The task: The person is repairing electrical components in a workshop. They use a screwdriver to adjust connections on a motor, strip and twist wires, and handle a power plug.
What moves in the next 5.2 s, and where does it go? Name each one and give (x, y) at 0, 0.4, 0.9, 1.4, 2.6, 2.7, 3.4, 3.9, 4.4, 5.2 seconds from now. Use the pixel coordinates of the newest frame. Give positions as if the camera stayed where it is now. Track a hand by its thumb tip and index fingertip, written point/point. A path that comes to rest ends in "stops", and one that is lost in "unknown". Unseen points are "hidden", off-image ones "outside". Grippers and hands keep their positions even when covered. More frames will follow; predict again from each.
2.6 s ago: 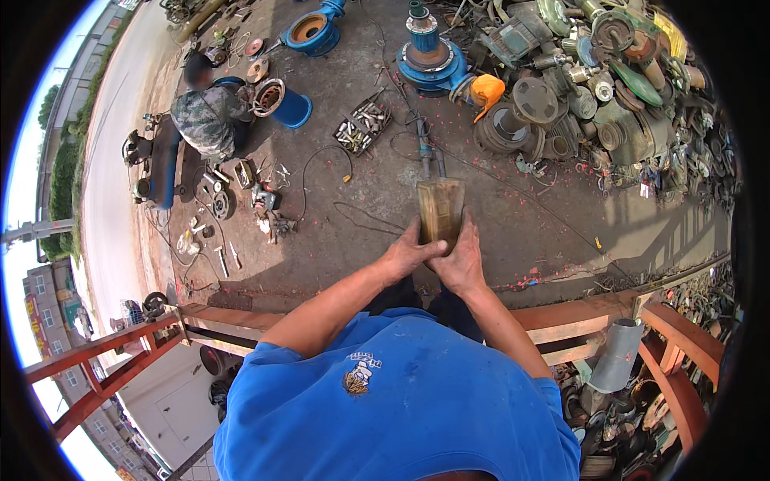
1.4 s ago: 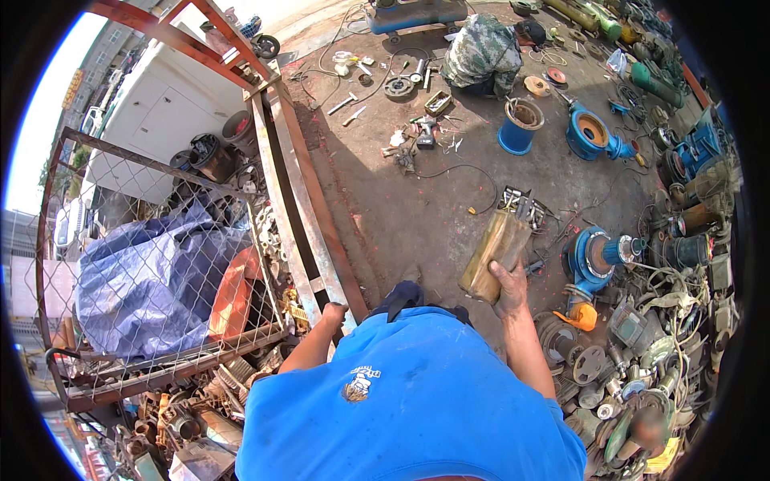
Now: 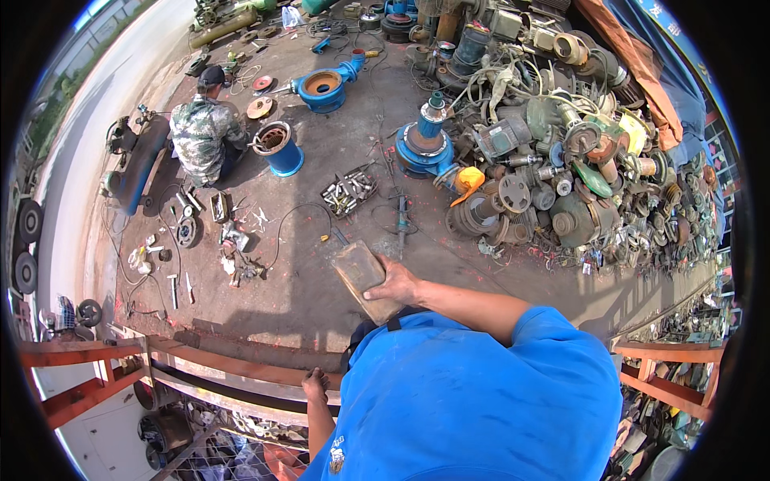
translucent oil bottle: (365, 279) (320, 288) (251, 295) (194, 281) (203, 365) (214, 394) hidden hidden (173, 427) (173, 427)
left hand: (317, 369)/(320, 369) (306, 371)/(309, 372) (282, 376)/(284, 375) (234, 305)/(233, 303) (234, 352)/(231, 359) (248, 383)/(248, 391) (218, 446)/(220, 444) (247, 450)/(253, 447) (253, 355)/(261, 356) (138, 343)/(143, 344)
right hand: (364, 297)/(364, 257) (322, 306)/(323, 265) (263, 311)/(251, 277) (216, 289)/(195, 271) (182, 308)/(161, 311) (179, 293)/(166, 293) (202, 259)/(202, 253) (187, 264)/(190, 260) (152, 265)/(154, 262) (157, 238)/(161, 234)

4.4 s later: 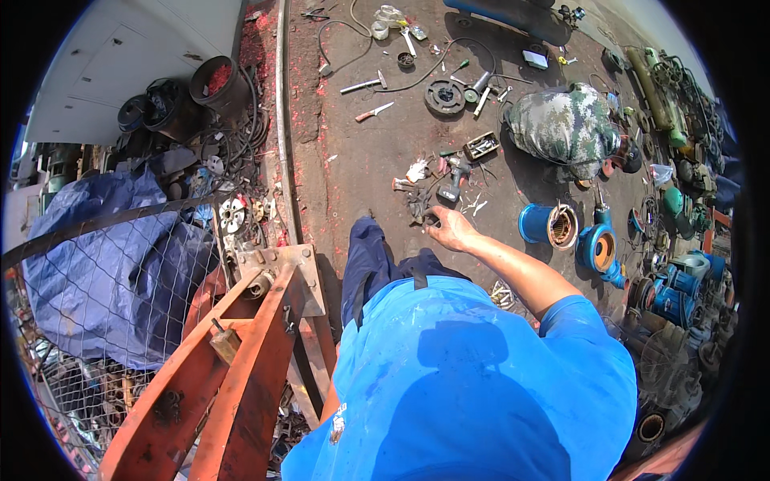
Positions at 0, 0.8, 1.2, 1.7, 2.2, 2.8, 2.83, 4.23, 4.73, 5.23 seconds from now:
white power plug with grey cord: (325, 70) (325, 70) (325, 70) (325, 70) (325, 70) (323, 73) (326, 72) (371, 80) (364, 80) (360, 78)
left hand: (345, 333)/(345, 334) (275, 127)/(277, 131) (297, 113)/(300, 120) (299, 91)/(300, 101) (293, 155)/(287, 162) (253, 168)/(245, 169) (255, 166)/(247, 168) (331, 83)/(333, 81) (359, 78)/(356, 76) (356, 79)/(356, 76)
right hand: (429, 230)/(431, 215) (453, 130)/(458, 132) (442, 41)/(444, 43) (429, 43)/(431, 46) (390, 66)/(395, 68) (324, 71)/(337, 69) (324, 69)/(336, 70) (376, 76)/(368, 79) (369, 76)/(362, 81) (365, 76)/(358, 77)

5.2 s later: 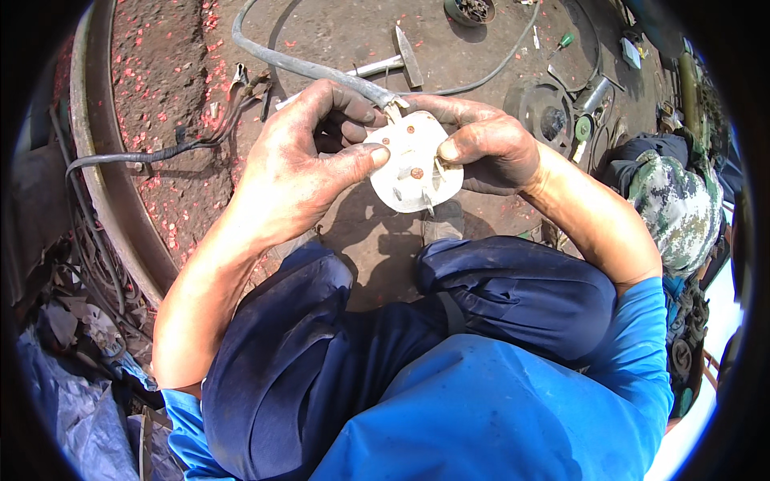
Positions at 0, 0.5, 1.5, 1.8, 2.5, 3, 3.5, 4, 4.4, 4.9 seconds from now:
white power plug with grey cord: (415, 161) (399, 144) (417, 129) (415, 128) (467, 109) (485, 102) (521, 106) (496, 107) (441, 128) (425, 156)
yellow-handled alligator clip: (239, 84) (239, 84) (239, 84) (239, 84) (240, 78) (253, 79) (258, 71) (282, 86) (338, 135) (354, 159)
left hand: (387, 159)/(372, 120) (357, 156)/(354, 107) (365, 202)/(398, 177) (379, 210)/(421, 175) (248, 108)/(241, 86) (255, 91)/(243, 89) (253, 81)/(252, 91) (287, 120)/(268, 85) (328, 175)/(313, 124) (343, 188)/(336, 144)
right hand: (447, 149)/(377, 116) (438, 120)/(368, 101) (428, 111)/(376, 82) (439, 111)/(380, 77) (483, 93)/(432, 95) (484, 71)/(414, 84) (492, 71)/(431, 87) (471, 89)/(415, 94) (422, 109)/(383, 126) (411, 122)/(377, 131)

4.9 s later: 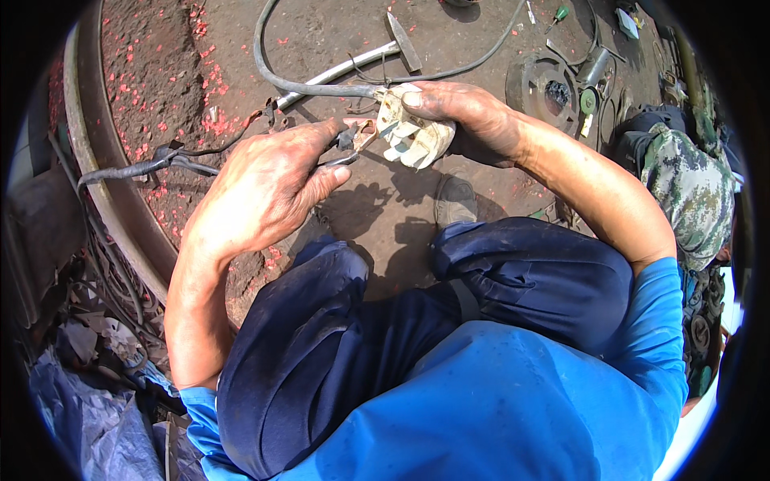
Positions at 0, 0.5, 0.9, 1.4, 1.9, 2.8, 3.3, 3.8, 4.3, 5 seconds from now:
white power plug with grey cord: (415, 126) (406, 125) (417, 118) (418, 69) (401, 83) (359, 92) (359, 92) (360, 110) (357, 117) (357, 119)
yellow-handled alligator clip: (348, 142) (352, 141) (342, 130) (332, 92) (321, 105) (289, 118) (296, 113) (304, 132) (294, 140) (290, 143)
black-handled alligator clip: hidden hidden hidden hidden hidden (311, 157) (314, 145) (303, 140) (306, 183) hidden
left hand: (345, 176)/(335, 133) (355, 174)/(341, 130) (326, 182)/(323, 146) (309, 160)/(310, 136) (273, 123)/(264, 115) (321, 187)/(293, 164) (324, 155)/(299, 106) (310, 156)/(288, 112) (297, 198)/(292, 174) (300, 215)/(290, 192)
right hand: (408, 102)/(376, 116) (397, 101)/(369, 117) (401, 77)/(385, 111) (412, 16)/(383, 53) (390, 29)/(364, 62) (358, 46)/(325, 74) (338, 74)/(352, 80) (339, 103)/(354, 90) (340, 106)/(351, 98) (343, 112)/(353, 104)

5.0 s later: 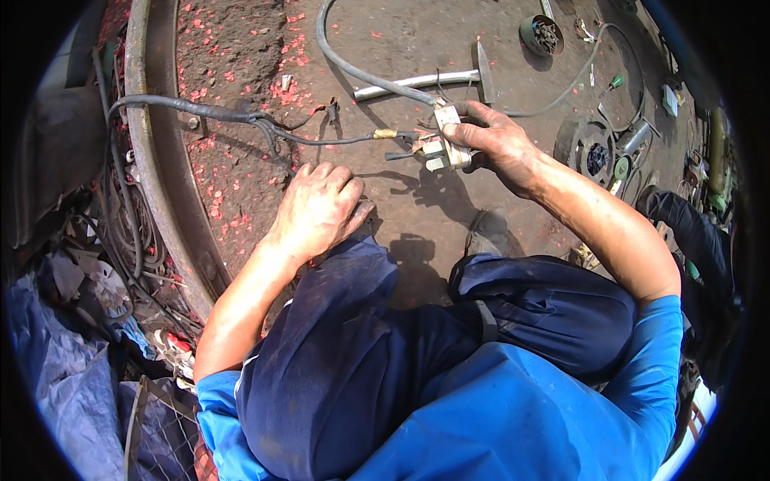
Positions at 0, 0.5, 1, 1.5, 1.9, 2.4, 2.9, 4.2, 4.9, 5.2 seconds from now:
white power plug with grey cord: (448, 137) (449, 139) (457, 134) (447, 126) (449, 128) (472, 101) (474, 108) (477, 121) (478, 111) (473, 108)
yellow-handled alligator clip: (399, 141) (402, 145) (392, 149) (400, 148) (401, 144) (408, 101) (404, 107) (409, 92) (405, 82) (406, 84)
black-handled alligator clip: hidden hidden hidden hidden hidden hidden (358, 140) (391, 122) (396, 107) (397, 110)
red-handled alligator clip: (332, 114) (332, 114) (332, 114) (332, 114) (332, 114) (332, 114) (332, 114) (332, 114) (314, 94) (309, 89)
left hand: (358, 211)/(355, 186) (389, 177)/(384, 125) (384, 180)/(369, 146) (382, 167)/(372, 158) (394, 165)/(378, 151) (259, 119)/(262, 116) (342, 126)/(345, 114) (338, 118)/(355, 97) (318, 119)/(341, 107) (341, 86)/(327, 67)
right hand: (447, 128)/(441, 120) (451, 132)/(440, 118) (455, 132)/(449, 113) (450, 134)/(440, 98) (447, 131)/(436, 100) (487, 78)/(458, 88) (490, 77)/(449, 84) (493, 79)/(454, 92) (495, 69)/(452, 79) (492, 66)/(446, 78)

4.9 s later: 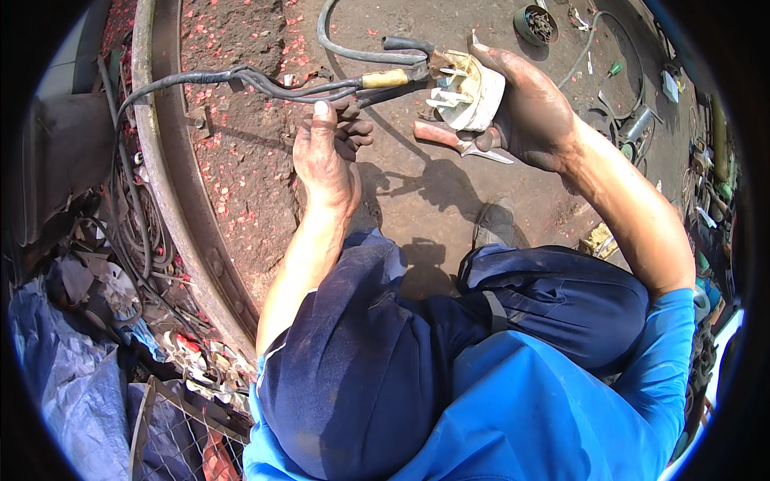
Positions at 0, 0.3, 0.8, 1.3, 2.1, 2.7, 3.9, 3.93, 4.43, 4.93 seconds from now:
white power plug with grey cord: (470, 93) (465, 90) (442, 97) (435, 96) (407, 61) (415, 68) (410, 70) (411, 71) (404, 81) (390, 86)
yellow-handled alligator clip: (398, 70) (399, 71) (370, 89) (360, 87) (326, 62) (329, 55) (319, 63) (320, 64) (322, 80) (304, 93)
black-handled alligator clip: (391, 94) (392, 97) (372, 112) (359, 110) (334, 83) (326, 84) (330, 83) (331, 83) (331, 94) (323, 97)
red-handled alligator clip: (313, 86) (308, 83) (372, 140) (334, 164) (339, 111) (329, 112) (336, 124) (338, 122) (337, 124) (329, 123)
left hand: (317, 109)/(340, 98) (339, 80)/(325, 63) (340, 133)/(362, 116) (277, 174)/(326, 117) (304, 121)/(323, 98) (307, 141)/(300, 98) (301, 130)/(317, 103) (303, 130)/(321, 106) (279, 126)/(318, 119) (300, 116)/(304, 110)
right hand: (483, 50)/(443, 65) (480, 47)/(437, 64) (453, 58)/(420, 77) (441, 59)/(409, 75) (416, 26)/(390, 48) (422, 21)/(389, 41) (417, 18)/(387, 53) (414, 21)/(385, 55) (404, 30)/(387, 74) (393, 40)/(379, 89)

